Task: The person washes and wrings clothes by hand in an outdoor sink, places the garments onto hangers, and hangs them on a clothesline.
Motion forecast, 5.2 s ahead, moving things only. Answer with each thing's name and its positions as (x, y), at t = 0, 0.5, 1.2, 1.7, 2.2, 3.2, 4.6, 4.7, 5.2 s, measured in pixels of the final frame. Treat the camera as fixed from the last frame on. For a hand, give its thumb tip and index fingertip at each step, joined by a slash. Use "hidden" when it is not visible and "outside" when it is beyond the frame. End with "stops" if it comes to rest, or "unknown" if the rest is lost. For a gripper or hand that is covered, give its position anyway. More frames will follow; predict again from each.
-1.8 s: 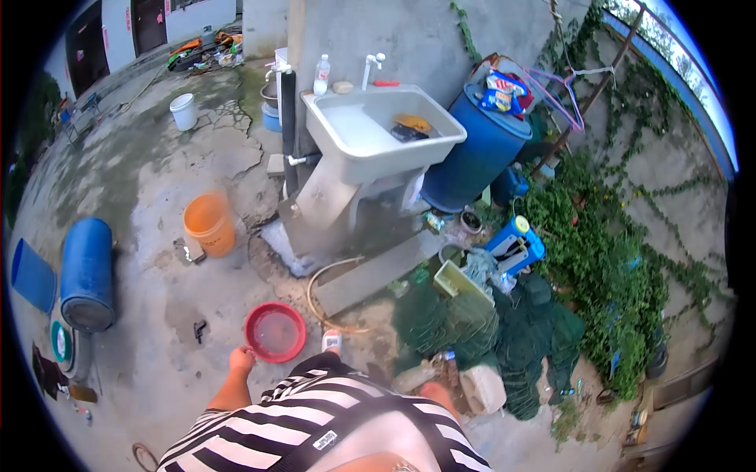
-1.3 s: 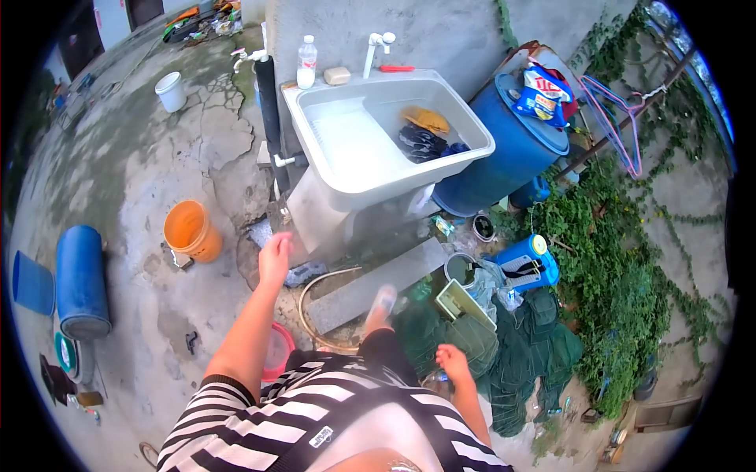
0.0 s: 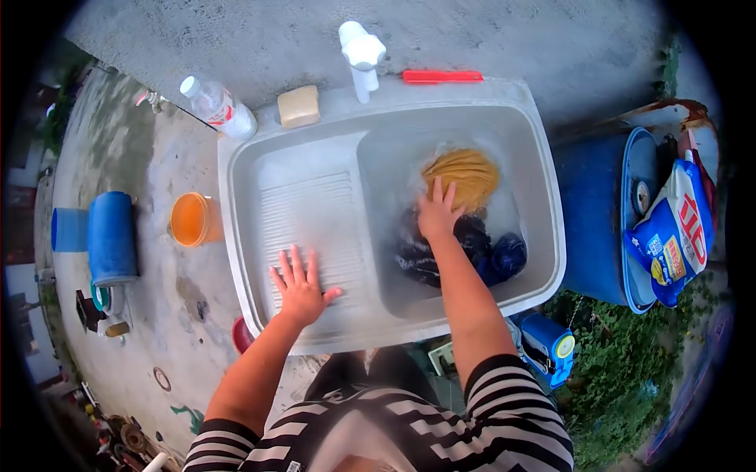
mustard yellow shirt: (462, 178) (432, 195) (437, 178) (421, 185) (306, 219) (329, 240) (315, 226) (316, 230) (323, 238)
left hand: (339, 290)/(309, 252) (337, 292)/(308, 252) (338, 291)/(308, 254) (339, 293)/(308, 251) (227, 226)/(250, 209) (313, 264)/(311, 263) (280, 194)/(280, 193) (276, 200)/(279, 198) (289, 206)/(288, 206)
right hand: (429, 208)/(425, 191) (453, 177)/(447, 171) (468, 148)/(467, 132) (427, 163)/(431, 153) (313, 203)/(308, 184) (313, 260)/(317, 259) (291, 189)/(296, 182) (300, 193)/(300, 185) (296, 202)/(298, 197)

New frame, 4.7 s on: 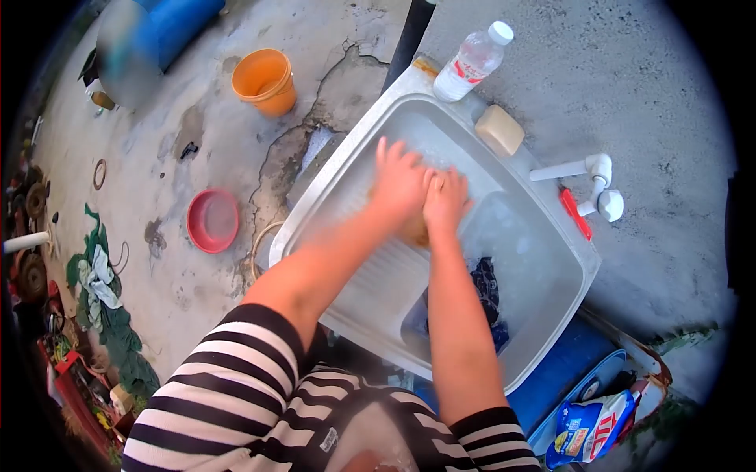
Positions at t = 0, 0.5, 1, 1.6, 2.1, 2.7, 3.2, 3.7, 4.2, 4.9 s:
mustard yellow shirt: (413, 224) (413, 236) (406, 227) (411, 254) (489, 279) (501, 266) (500, 265) (534, 271) (491, 258) (428, 225)
left hand: (425, 178)/(423, 176) (425, 192)/(419, 188) (408, 247)/(401, 245) (425, 230)/(418, 211) (428, 225)/(430, 219) (483, 275)/(493, 237) (485, 265)/(496, 243) (500, 236)/(502, 232) (470, 260)/(468, 253) (413, 214)/(408, 198)
right hand: (435, 187)/(438, 181) (430, 193)/(430, 188) (414, 252)/(413, 248) (428, 229)/(429, 226) (566, 294)/(561, 295) (496, 266)/(512, 254) (504, 270)/(514, 258) (585, 301)/(585, 301) (504, 277)/(517, 268) (460, 226)/(473, 209)

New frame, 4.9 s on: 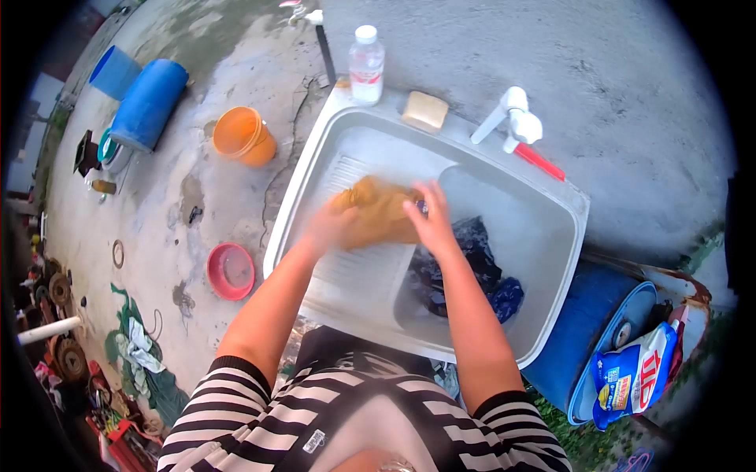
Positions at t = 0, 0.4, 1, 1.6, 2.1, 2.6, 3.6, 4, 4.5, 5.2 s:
mustard yellow shirt: (378, 212) (374, 218) (374, 218) (367, 231) (361, 227) (363, 235) (402, 299) (456, 309) (507, 254) (491, 234)
left hand: (360, 206)/(357, 196) (362, 229)/(354, 218) (362, 220)/(358, 210) (363, 200)/(359, 201) (362, 236)/(359, 234) (370, 214)/(364, 217) (301, 255)/(305, 242) (341, 216)/(333, 210) (473, 244)/(474, 220) (461, 241)/(464, 228)
right hand: (406, 204)/(417, 187) (367, 236)/(369, 229) (370, 232)/(373, 230) (369, 205)/(377, 202) (373, 244)/(370, 238) (371, 217)/(371, 211) (538, 307)/(540, 294) (629, 301)/(623, 293) (544, 270)/(553, 257) (485, 261)/(492, 250)

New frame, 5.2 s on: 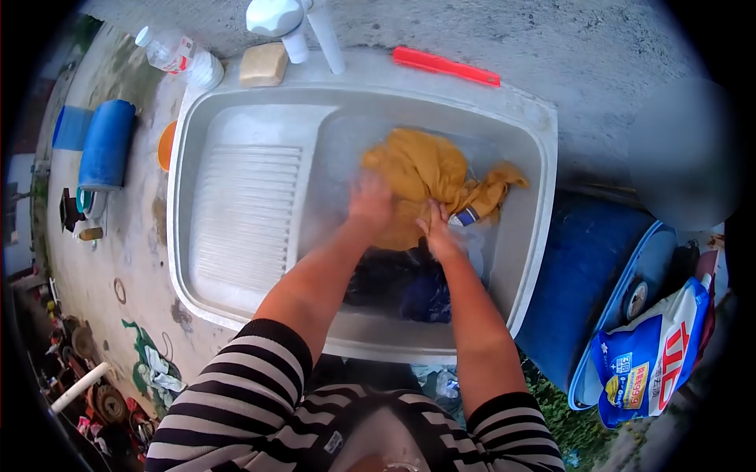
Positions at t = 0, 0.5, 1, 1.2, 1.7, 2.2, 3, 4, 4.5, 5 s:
mustard yellow shirt: (423, 183) (420, 202) (547, 178) (445, 204) (416, 193) (487, 269) (365, 256) (314, 297) (302, 291) (303, 290)
left hand: (382, 200)/(385, 183) (372, 195)/(372, 183) (295, 5)/outside (367, 171)/(391, 151) (383, 225)/(402, 212) (504, 245)/(508, 174) (282, 232)/(312, 228) (284, 269)/(313, 271) (280, 276)/(298, 272) (277, 268)/(304, 263)
right hand: (420, 220)/(431, 202) (504, 201)/(492, 202) (700, 218)/(693, 169) (512, 198)/(504, 175) (442, 222)/(435, 202) (561, 233)/(571, 163) (370, 290)/(416, 225) (453, 244)/(449, 240) (454, 178)/(456, 180) (589, 195)/(601, 183)

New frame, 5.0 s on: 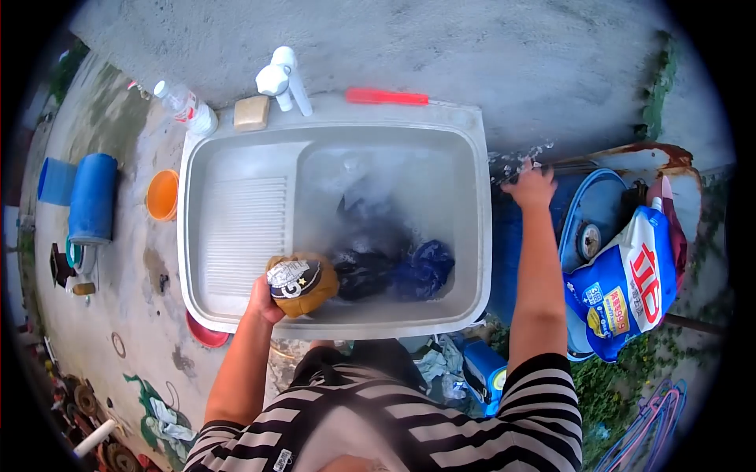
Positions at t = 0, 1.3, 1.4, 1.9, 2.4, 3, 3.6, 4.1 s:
mustard yellow shirt: (301, 283) (314, 284) (315, 284) (326, 279) (318, 295) (318, 292) (312, 317) (288, 254)
left hand: (279, 267)/(299, 261) (288, 267)/(309, 262) (290, 267)/(310, 263) (298, 260)/(319, 257) (293, 275)/(315, 271) (289, 270)/(316, 266) (272, 249)/(333, 253) (278, 253)/(278, 236)
right hand: (511, 165)/(520, 153) (534, 150)/(536, 134) (535, 168)/(555, 150) (459, 213)/(468, 195) (548, 192)/(545, 181) (512, 218)/(487, 192) (298, 327)/(294, 298) (360, 241)/(341, 230)

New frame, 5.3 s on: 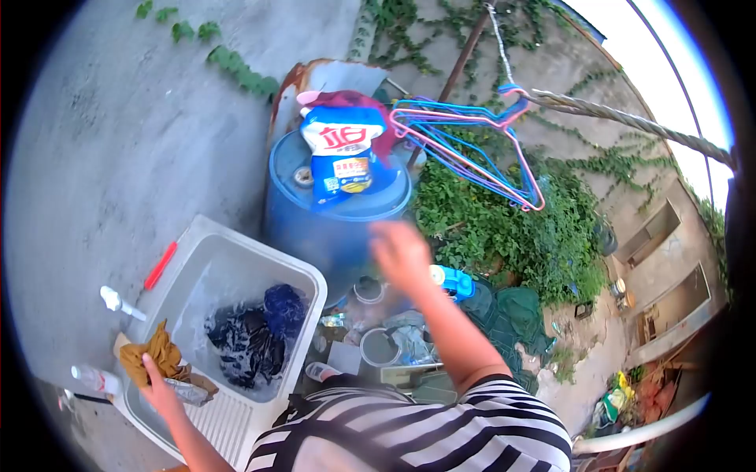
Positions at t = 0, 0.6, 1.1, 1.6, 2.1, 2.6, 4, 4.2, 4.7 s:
mustard yellow shirt: (163, 363) (167, 383) (164, 412) hidden hidden hidden hidden hidden hidden
pink clothes hanger: (472, 147) (485, 146) (385, 219) (183, 363) outside hidden hidden hidden hidden
left hand: (144, 357)/(136, 349) (143, 379)/(137, 365) (136, 414)/(130, 399) unknown
right hand: (378, 241)/(377, 227) (532, 141)/(536, 142) (413, 246)/(404, 240) (199, 387)/(199, 395) outside unknown

